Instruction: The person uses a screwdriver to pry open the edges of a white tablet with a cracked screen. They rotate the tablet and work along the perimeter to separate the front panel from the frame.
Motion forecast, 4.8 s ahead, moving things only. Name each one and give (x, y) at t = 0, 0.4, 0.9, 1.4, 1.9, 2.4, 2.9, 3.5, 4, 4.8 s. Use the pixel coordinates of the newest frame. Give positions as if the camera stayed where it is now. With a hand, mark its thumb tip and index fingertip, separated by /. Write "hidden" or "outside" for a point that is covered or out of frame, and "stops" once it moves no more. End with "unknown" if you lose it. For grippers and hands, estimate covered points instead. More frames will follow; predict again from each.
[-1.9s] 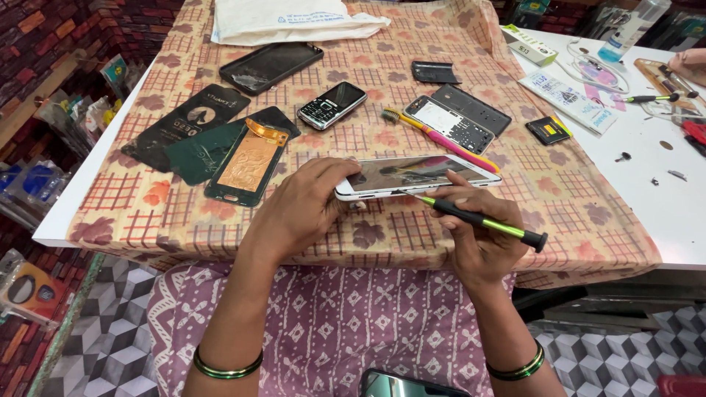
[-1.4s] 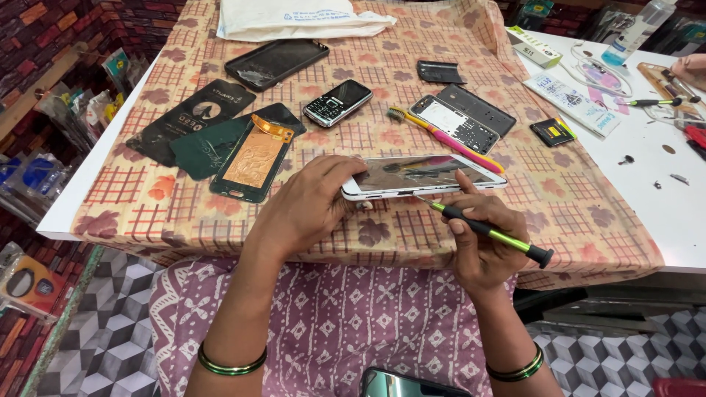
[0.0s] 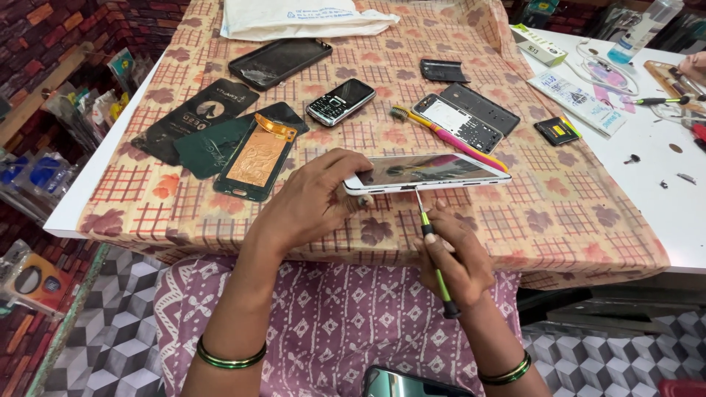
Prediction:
white tablet with cracked screen: (426, 172) (413, 176) (411, 183) (414, 186) (413, 183) (412, 183) (414, 184) (414, 186) (413, 187) (411, 191)
green and black screwdriver: (436, 254) (450, 266) (459, 277) (469, 283) (439, 283) (432, 282) (431, 278) (428, 280) (419, 277) (416, 281)
left hand: (346, 203)/(367, 165) (376, 224)/(365, 155) (368, 232)/(355, 146) (369, 236)/(355, 149) (368, 234)/(352, 145) (370, 235)/(354, 146) (369, 235)/(355, 148) (369, 236)/(356, 148) (362, 237)/(353, 149) (362, 235)/(349, 149)
right hand: (416, 234)/(431, 232) (422, 238)/(437, 236) (427, 259)/(451, 247) (471, 285)/(464, 269) (439, 289)/(443, 271) (431, 288)/(436, 271) (428, 291)/(433, 268) (426, 287)/(430, 265) (417, 279)/(423, 257) (410, 285)/(415, 265)

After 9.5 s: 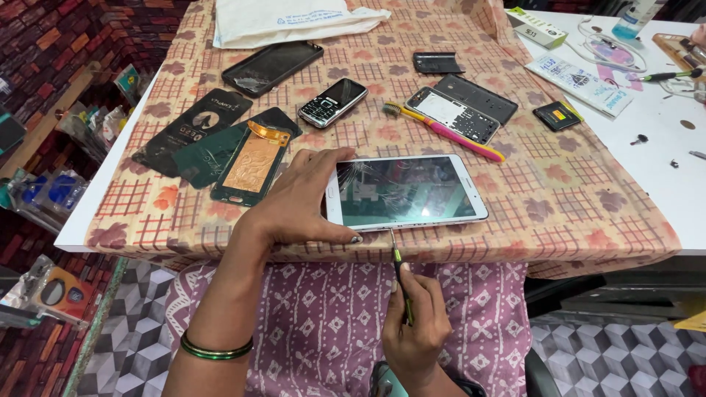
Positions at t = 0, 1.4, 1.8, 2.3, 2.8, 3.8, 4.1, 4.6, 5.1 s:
green and black screwdriver: (403, 283) (493, 277) (487, 295) (482, 288) (473, 290) (463, 288) (460, 287) stops
left hand: (347, 242)/(348, 151) (340, 234)/(351, 145) (403, 239)/(401, 145) (416, 238)/(415, 153) (403, 237)/(396, 158) (403, 240)/(389, 155) (403, 239)/(389, 154) (403, 237)/(389, 155) (418, 238)/(392, 156)
right hand: (401, 285)/(405, 268) (488, 279)/(500, 264) (478, 294)/(493, 277) (473, 290)/(486, 272) (466, 292)/(477, 273) (459, 289)/(465, 272) (454, 286)/(462, 276) stops

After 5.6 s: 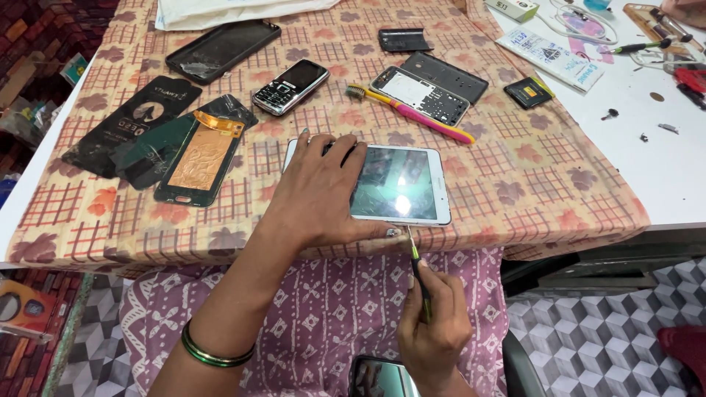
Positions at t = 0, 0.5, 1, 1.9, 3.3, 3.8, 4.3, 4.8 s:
green and black screwdriver: (421, 278) (420, 276) (427, 272) (427, 271) (447, 270) (458, 276) stops
left hand: (386, 230)/(356, 146) (394, 222)/(354, 146) (403, 222)/(352, 157) (399, 225)/(359, 157) (405, 219)/(356, 172) (404, 218)/(357, 171) (400, 220)/(358, 171) (390, 230)/(365, 158)
right hand: (416, 280)/(422, 263) (414, 274)/(423, 263) (421, 271)/(430, 260) (422, 272)/(430, 258) (441, 277)/(447, 253) (453, 284)/(461, 260) (455, 285)/(462, 260) (450, 285)/(456, 263)

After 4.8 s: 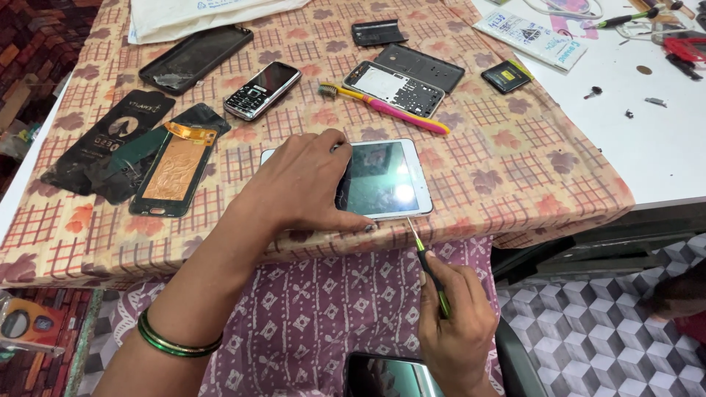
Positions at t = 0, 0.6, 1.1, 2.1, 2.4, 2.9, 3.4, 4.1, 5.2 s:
white tablet with cracked screen: (345, 181) (344, 183) (343, 183) (334, 176) (334, 170) (332, 173) (339, 180) stops
green and black screwdriver: (430, 271) (429, 272) (419, 273) (466, 272) (441, 274) (445, 275) (434, 276) (410, 265) (399, 261)
left hand: (365, 227)/(337, 156) (364, 228)/(345, 148) (357, 227)/(345, 151) (339, 232)/(377, 145) (331, 226)/(383, 142) (333, 225)/(369, 137) (316, 235)/(299, 148) (323, 230)/(286, 152) (314, 244)/(288, 162)
right hand: (428, 279)/(431, 256) (424, 274)/(430, 255) (412, 267)/(420, 257) (457, 270)/(466, 253) (437, 278)/(445, 260) (437, 274)/(448, 256) (428, 281)/(431, 254) (406, 268)/(405, 243) (394, 263)/(397, 240)

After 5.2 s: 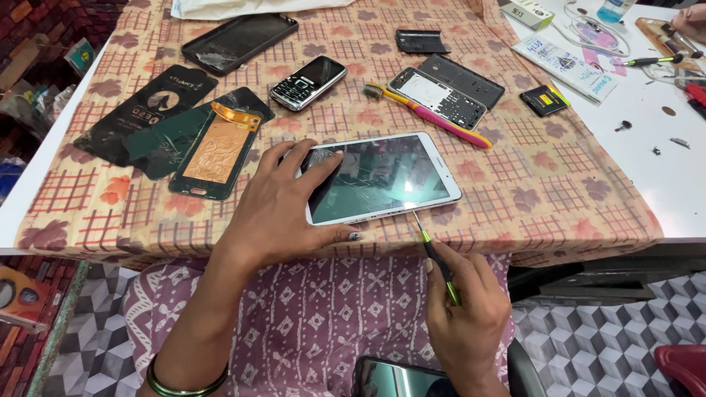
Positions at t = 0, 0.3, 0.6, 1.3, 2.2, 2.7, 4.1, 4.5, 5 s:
white tablet with cracked screen: (378, 178) (379, 177) (379, 178) (378, 177) (375, 174) (348, 149) (382, 179) stops
green and black screwdriver: (439, 265) (439, 264) (429, 264) (416, 267) hidden hidden (439, 257) (444, 271) (446, 286)
left hand: (351, 239)/(334, 154) (348, 241)/(338, 156) (344, 246)/(339, 162) (344, 242)/(339, 162) (347, 238)/(335, 153) (361, 212)/(306, 149) (382, 250)/(337, 222) (376, 235)/(332, 227) (381, 241)/(341, 228)
right hand: (433, 266)/(440, 244) (438, 265)/(442, 243) (433, 266)/(431, 245) (420, 267)/(419, 247) (503, 328)/(511, 293) (493, 294)/(502, 250) (448, 272)/(451, 251) (457, 291)/(464, 267) (453, 299)/(460, 278)

